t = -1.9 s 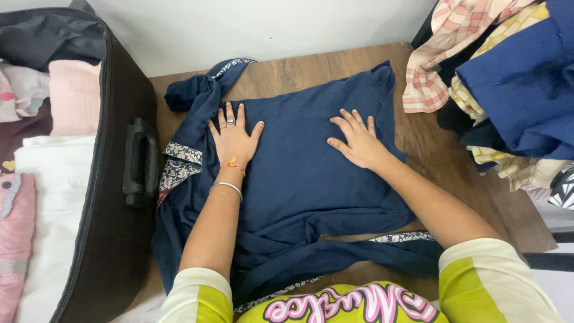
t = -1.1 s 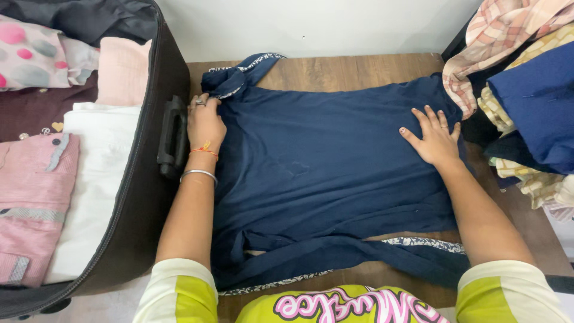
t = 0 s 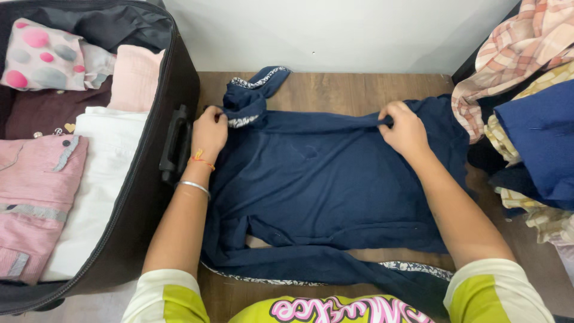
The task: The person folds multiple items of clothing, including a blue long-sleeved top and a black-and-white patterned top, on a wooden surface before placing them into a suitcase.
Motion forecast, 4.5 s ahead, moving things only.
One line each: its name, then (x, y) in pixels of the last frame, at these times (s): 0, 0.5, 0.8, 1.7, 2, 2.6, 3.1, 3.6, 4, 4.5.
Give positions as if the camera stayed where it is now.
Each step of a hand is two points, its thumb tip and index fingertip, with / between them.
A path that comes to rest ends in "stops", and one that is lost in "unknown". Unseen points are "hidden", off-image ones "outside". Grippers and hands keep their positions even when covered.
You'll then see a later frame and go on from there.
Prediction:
navy long-sleeved top with floral trim: (327, 179) (331, 181) (330, 179) (330, 173) (332, 172) (331, 172) (335, 173) (332, 164) (319, 171) (321, 175)
left hand: (223, 113)/(221, 112) (261, 129)/(257, 118) (299, 139)/(289, 116) (271, 130)/(262, 113) (266, 125)/(263, 113) (262, 132)/(263, 122) (211, 134)/(208, 107) (210, 131)/(210, 101) (215, 130)/(211, 109) (220, 129)/(225, 120)
right hand: (381, 125)/(384, 117) (381, 166)/(376, 157) (401, 149)/(392, 135) (458, 164)/(461, 159) (430, 144)/(441, 137) (398, 139)/(400, 118) (346, 107)/(353, 105) (237, 99)/(234, 79) (309, 112)/(308, 110) (367, 184)/(368, 161)

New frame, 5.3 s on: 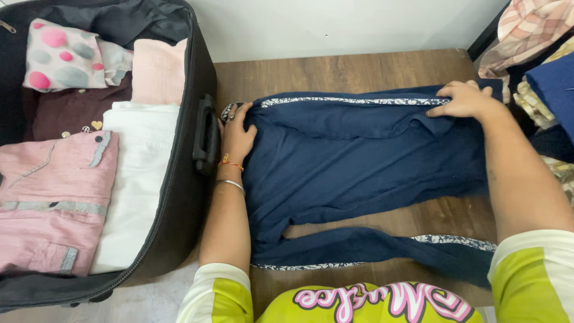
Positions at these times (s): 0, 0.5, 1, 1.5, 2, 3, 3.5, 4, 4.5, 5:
navy long-sleeved top with floral trim: (354, 151) (358, 155) (357, 153) (360, 156) (351, 151) (356, 148) (359, 150) (362, 148) (357, 132) (362, 127)
left hand: (252, 126)/(251, 103) (238, 110)/(240, 108) (246, 116)/(234, 100) (291, 132)/(256, 124) (269, 123)/(236, 114) (310, 133)/(305, 112) (228, 224)/(254, 206) (247, 171)/(252, 159) (249, 124)/(241, 126) (249, 121)/(240, 125)
right hand: (428, 116)/(435, 98) (498, 152)/(468, 140) (462, 97)/(469, 77) (377, 114)/(390, 98) (416, 111)/(431, 95) (440, 111)/(451, 99) (470, 202)/(467, 184) (477, 150)/(472, 149) (375, 225)/(389, 205) (454, 148)/(443, 123)

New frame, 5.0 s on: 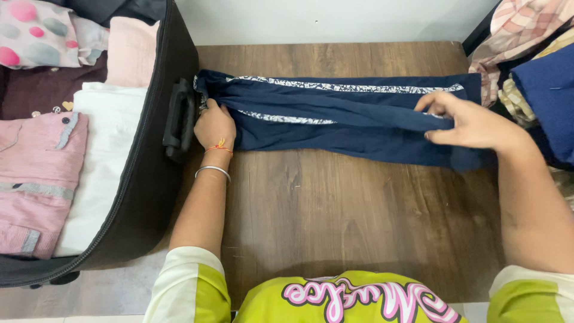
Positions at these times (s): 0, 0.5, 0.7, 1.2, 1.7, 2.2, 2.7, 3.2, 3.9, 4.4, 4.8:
navy long-sleeved top with floral trim: (339, 115) (342, 115) (343, 115) (341, 114) (336, 116) (335, 102) (330, 102) (313, 107) (312, 111) (384, 109) (381, 108)
left hand: (224, 106)/(214, 109) (225, 104)/(215, 110) (225, 104)/(215, 110) (252, 99)/(248, 73) (340, 100)/(326, 77) (321, 89)/(305, 69) (324, 83)/(322, 70) (339, 112)/(334, 85) (329, 111)/(329, 89) (341, 104)/(323, 86) (348, 119)/(322, 88)
right hand: (430, 140)/(421, 113) (434, 135)/(433, 115) (456, 99)/(458, 96) (429, 105)/(443, 90) (380, 109)/(401, 87) (409, 99)/(462, 89) (420, 101)/(445, 88) (404, 100)/(398, 73) (379, 116)/(391, 108) (469, 109)/(502, 89) (441, 93)/(455, 67)

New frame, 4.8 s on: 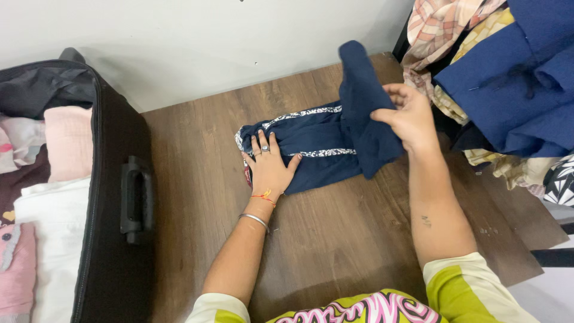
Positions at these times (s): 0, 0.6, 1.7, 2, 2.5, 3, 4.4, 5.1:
navy long-sleeved top with floral trim: (327, 139) (292, 152) (277, 175) (280, 123) (278, 160) (261, 165) (47, 151) (40, 165)
left hand: (300, 155)/(269, 133) (284, 155)/(277, 137) (250, 153)/(249, 144) (243, 151)/(238, 134) (228, 161)/(216, 181) (253, 178)/(228, 173) (79, 152)/(57, 132) (133, 144)/(124, 128)
right hand: (374, 116)/(379, 90) (286, 147)/(281, 125) (297, 141)/(296, 141) (317, 131)/(321, 107) (320, 146)/(332, 150) (280, 176)/(293, 151) (95, 193)/(81, 176) (193, 206)/(165, 185)

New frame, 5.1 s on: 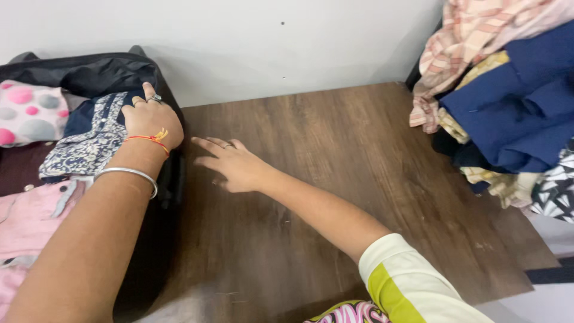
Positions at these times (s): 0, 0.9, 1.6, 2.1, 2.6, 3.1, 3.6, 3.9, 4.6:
navy long-sleeved top with floral trim: (94, 135) hidden (107, 139) stops
black-and-white patterned garment: (556, 190) outside (348, 147) (305, 135) (322, 131) (326, 128) (321, 129) (320, 128) (327, 129)
left hand: (174, 126)/(167, 112) (337, 163)/(323, 143) (273, 149)/(255, 150) (237, 148)/(214, 148) (235, 152)/(210, 153) (236, 154)/(209, 152) (235, 155)/(207, 154) (236, 150)/(209, 147) (224, 154)/(205, 138)
right hand: (219, 183)/(198, 161) outside (292, 157)/(291, 142) (323, 166)/(315, 161) (380, 178)/(399, 169) (432, 109)/(446, 104) (314, 171)/(305, 155) (370, 135)/(389, 115) (338, 149)/(337, 152)

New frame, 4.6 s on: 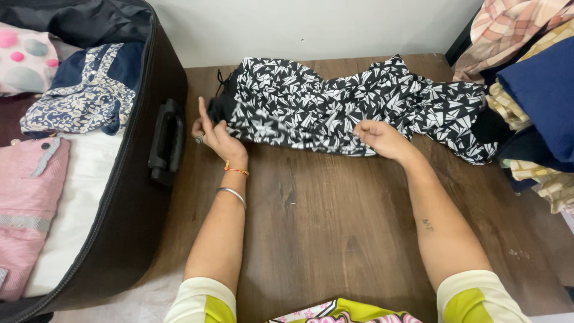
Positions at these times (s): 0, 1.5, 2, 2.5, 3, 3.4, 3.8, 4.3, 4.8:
black-and-white patterned garment: (345, 108) (338, 147) (343, 151) (342, 158) (341, 156) (338, 154) (336, 133) (285, 145) (399, 36)
left hand: (225, 123)/(205, 103) (227, 134)/(199, 131) (243, 132)/(234, 115) (228, 161)/(220, 157) (225, 150)/(220, 121) (238, 142)/(229, 130) (199, 69)/(187, 69) (22, 2)/outside outside
right hand: (354, 132)/(353, 135) (343, 125)/(346, 107) (349, 137)/(352, 124) (346, 165)/(346, 148) (375, 123)/(374, 114) (378, 126)/(375, 112) (390, 147)/(398, 135) (422, 192)/(413, 177) (528, 34)/(534, 15)

